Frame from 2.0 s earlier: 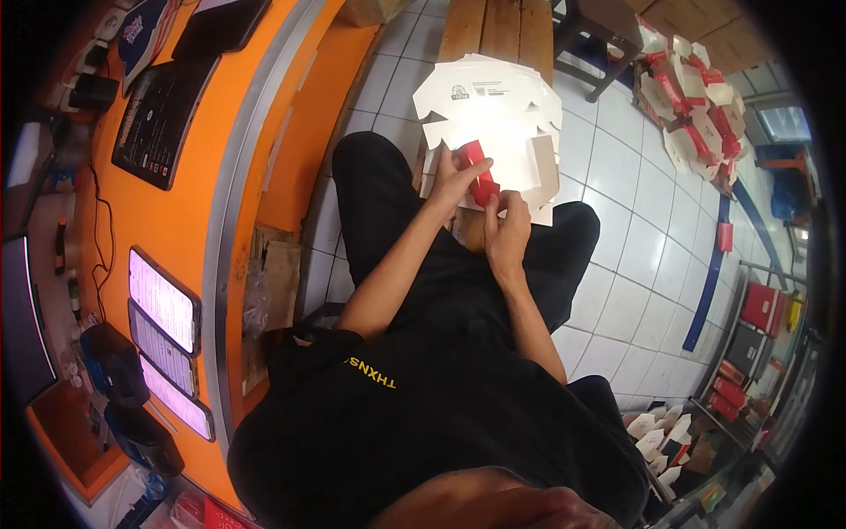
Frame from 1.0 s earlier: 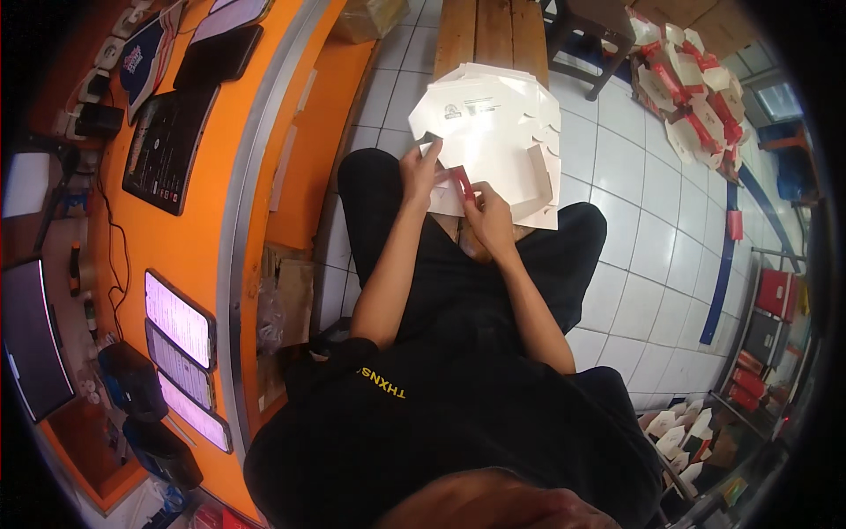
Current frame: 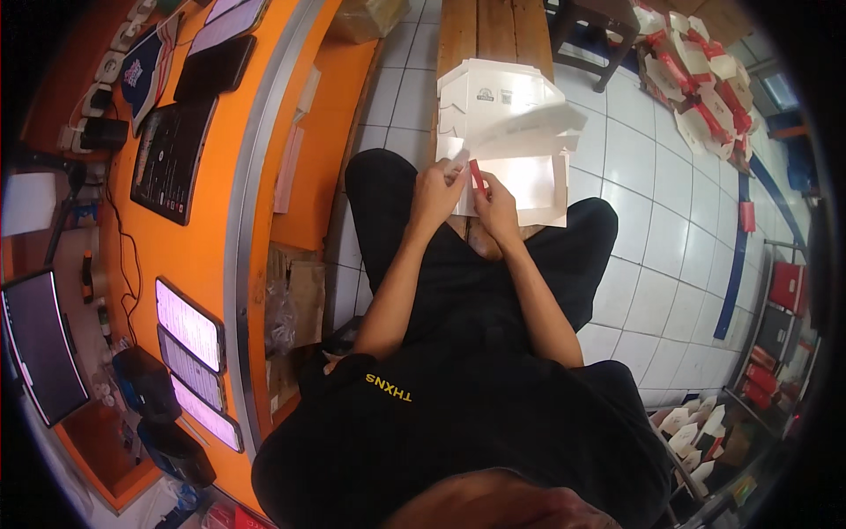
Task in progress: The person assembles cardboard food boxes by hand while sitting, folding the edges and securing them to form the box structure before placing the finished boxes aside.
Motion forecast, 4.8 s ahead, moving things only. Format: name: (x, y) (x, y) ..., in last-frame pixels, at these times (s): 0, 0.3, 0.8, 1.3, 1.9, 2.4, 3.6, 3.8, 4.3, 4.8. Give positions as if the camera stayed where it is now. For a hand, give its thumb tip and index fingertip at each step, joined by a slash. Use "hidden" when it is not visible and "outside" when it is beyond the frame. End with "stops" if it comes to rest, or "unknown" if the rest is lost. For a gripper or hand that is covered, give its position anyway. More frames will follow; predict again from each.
red and white cardboard food box: (518, 165) (517, 157) (519, 168) (508, 153) (492, 153) (491, 144) (484, 157) (490, 151) (514, 172) (703, 74)
left hand: (464, 173)/(456, 170) (470, 163)/(466, 164) (472, 173)/(466, 174) (458, 151)/(454, 159) (457, 156)/(448, 157) (535, 175)/(521, 172) (452, 207)/(449, 193) (454, 193)/(448, 194) (463, 205)/(461, 196) (413, 181)/(397, 157)
right hand: (478, 190)/(478, 173) (476, 189)/(476, 170) (472, 184)/(474, 164) (466, 179)/(466, 160) (536, 151)/(540, 145) (545, 139)/(546, 154) (519, 205)/(529, 196) (524, 199)/(529, 200) (560, 176)/(554, 165) (708, 101)/(705, 108)

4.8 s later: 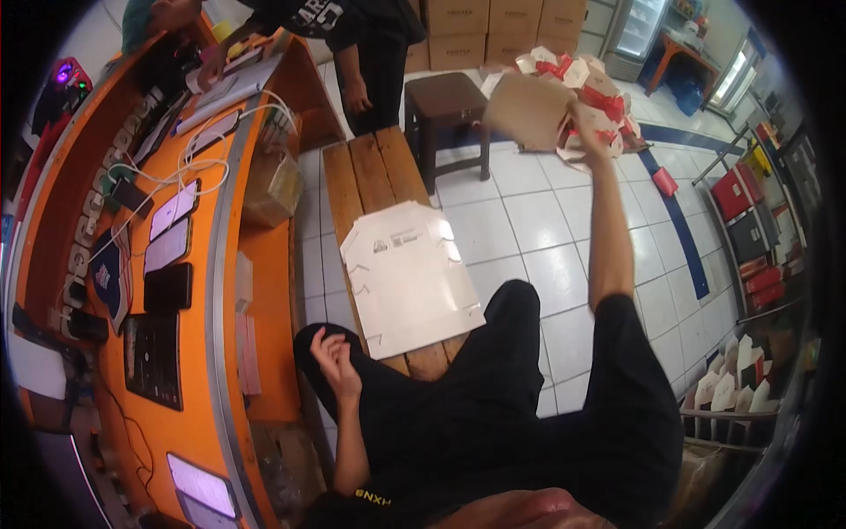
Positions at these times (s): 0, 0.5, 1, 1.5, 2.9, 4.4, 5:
red and white cardboard food box: (410, 278) (397, 285) (395, 283) (392, 283) (395, 283) (390, 280) (388, 277)
left hand: (339, 347)/(321, 332) (378, 327)/(353, 317) (377, 329)/(352, 317) (383, 329)/(355, 312) (409, 323)/(388, 306) (355, 310)/(363, 313) (372, 302)/(377, 285)
right hand: (543, 134)/(550, 138) (447, 301)/(470, 280) (456, 298)/(471, 275) (452, 302)/(467, 275) (434, 314)/(437, 291) (457, 296)/(456, 290) (457, 297)/(456, 290)

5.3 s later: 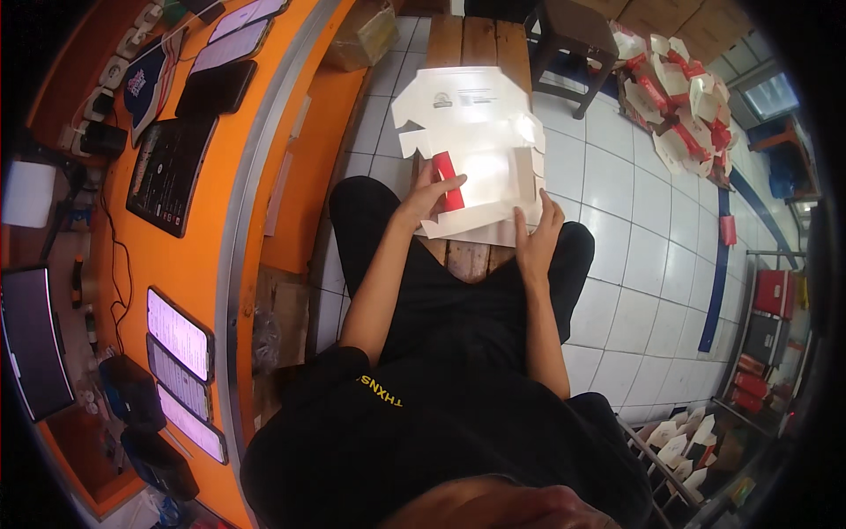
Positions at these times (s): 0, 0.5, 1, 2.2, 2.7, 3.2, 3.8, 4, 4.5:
red and white cardboard food box: (476, 156) (497, 170) (488, 164) (482, 172) (489, 175) (478, 171) (490, 167) (474, 172) (537, 181)
left hand: (462, 174)/(453, 159) (468, 172)/(461, 163) (479, 184)/(475, 179) (447, 189)/(444, 189) (440, 184)/(432, 181) (506, 189)/(500, 192) (445, 209)/(443, 192) (425, 226)/(421, 220) (427, 234)/(425, 229)
right hand: (520, 209)/(534, 193) (467, 225)/(468, 218) (471, 239)/(473, 233) (457, 208)/(457, 192) (535, 161)/(544, 158) (515, 174)/(515, 180) (499, 219)/(511, 203) (489, 227)/(500, 226) (524, 198)/(523, 189)

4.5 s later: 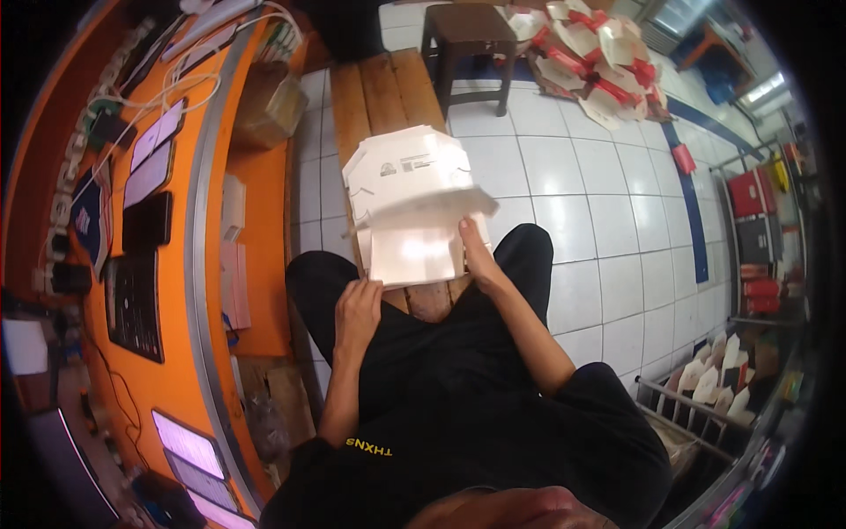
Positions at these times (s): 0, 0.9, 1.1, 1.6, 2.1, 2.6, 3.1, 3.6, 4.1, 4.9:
red and white cardboard food box: (418, 238) hidden hidden (636, 135) stops
red and white cardboard food box: (403, 161) (408, 208) (408, 212) (406, 211) (402, 210) (404, 204) (407, 206) (401, 210) (388, 211) (416, 214)
left hand: (379, 290)/(375, 286) (374, 254)/(351, 245) (383, 256)/(355, 242) (402, 263)/(386, 242) (445, 222)/(440, 222) (452, 226)/(453, 219) (371, 225)/(361, 214) (391, 230)/(392, 222) (397, 223)/(392, 221) (376, 224)/(377, 232)
right hand: (458, 223)/(457, 213) (460, 225)/(484, 206) (457, 236)/(481, 213) (433, 251)/(448, 220) (455, 250)/(459, 227) (466, 241)/(465, 235) (471, 229)/(473, 224) (475, 235)/(478, 223) (422, 263)/(428, 261) (406, 261)/(408, 256)

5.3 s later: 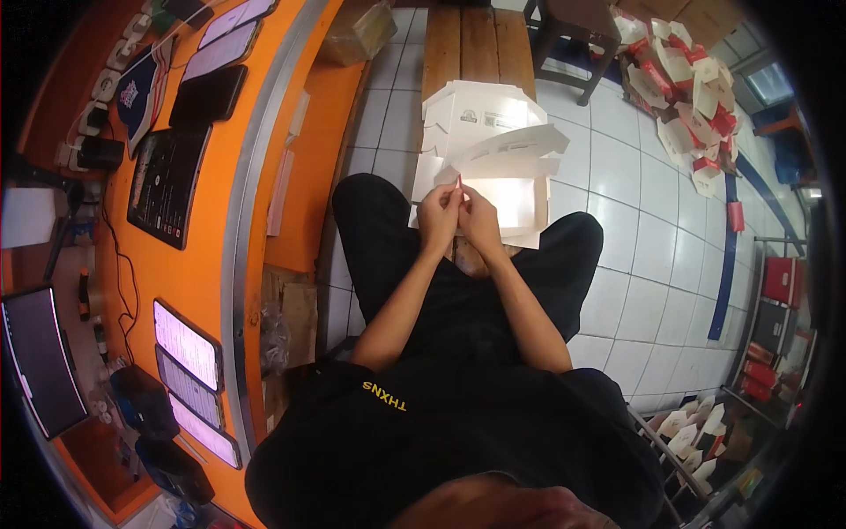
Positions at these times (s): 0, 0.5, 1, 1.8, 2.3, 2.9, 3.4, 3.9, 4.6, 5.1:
red and white cardboard food box: (502, 183) (488, 176) (472, 171) (473, 181) (480, 195) (745, 66) hidden hidden hidden hidden
red and white cardboard food box: (476, 106) (476, 106) (476, 106) (476, 106) (476, 106) (480, 160) (486, 161) (478, 156) stops
left hand: (458, 189)/(454, 185) (458, 184)/(446, 179) (505, 184)/(506, 189) (429, 221)/(423, 224) (421, 252)/(404, 219) (423, 188)/(398, 175) (456, 203)/(423, 178) (422, 191)/(417, 175) (472, 208)/(452, 178) (512, 178)/(506, 180)
right hand: (456, 202)/(458, 184) (540, 152)/(542, 156) (518, 175)/(519, 180) (498, 220)/(507, 213) (517, 185)/(506, 183) (540, 179)/(566, 175) (523, 196)/(555, 178) (523, 200)/(548, 184) (495, 213)/(515, 186) (505, 219)/(523, 191)

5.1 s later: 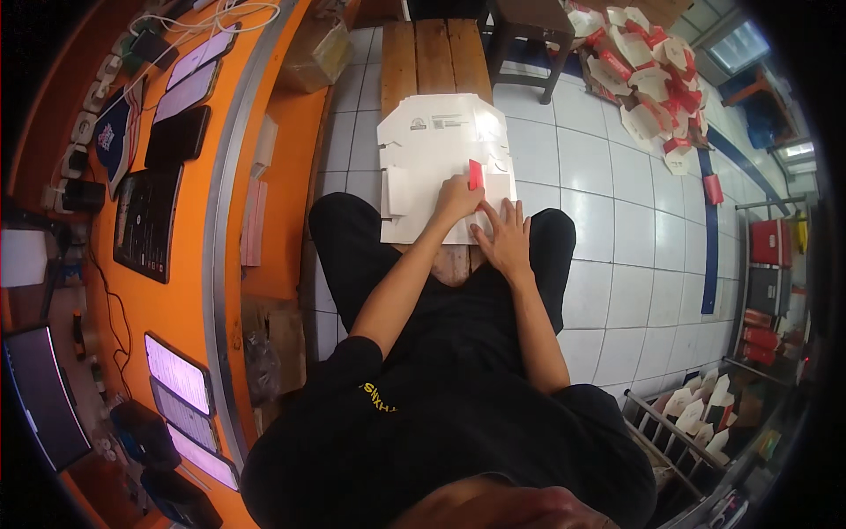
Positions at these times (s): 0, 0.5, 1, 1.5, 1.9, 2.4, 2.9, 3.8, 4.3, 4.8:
red and white cardboard food box: (446, 169) (444, 156) (449, 152) (444, 167) (443, 169) (447, 170) (446, 166) (437, 179) (444, 168) (456, 180)
left hand: (483, 187)/(478, 189) (482, 181)/(485, 184) (492, 191)/(493, 191) (487, 200)/(485, 201) (484, 206)/(482, 200) (482, 217)/(484, 206) (384, 183)/(378, 176) (429, 192)/(428, 189) (443, 202)/(442, 191) (410, 178)/(409, 184)
right hand: (480, 227)/(494, 197) (499, 212)/(503, 202) (497, 209)/(499, 199) (496, 204)/(500, 205) (484, 215)/(490, 217) (485, 213)/(491, 217) (483, 198)/(486, 199) (463, 234)/(467, 208) (457, 222)/(462, 227) (444, 226)/(448, 220)

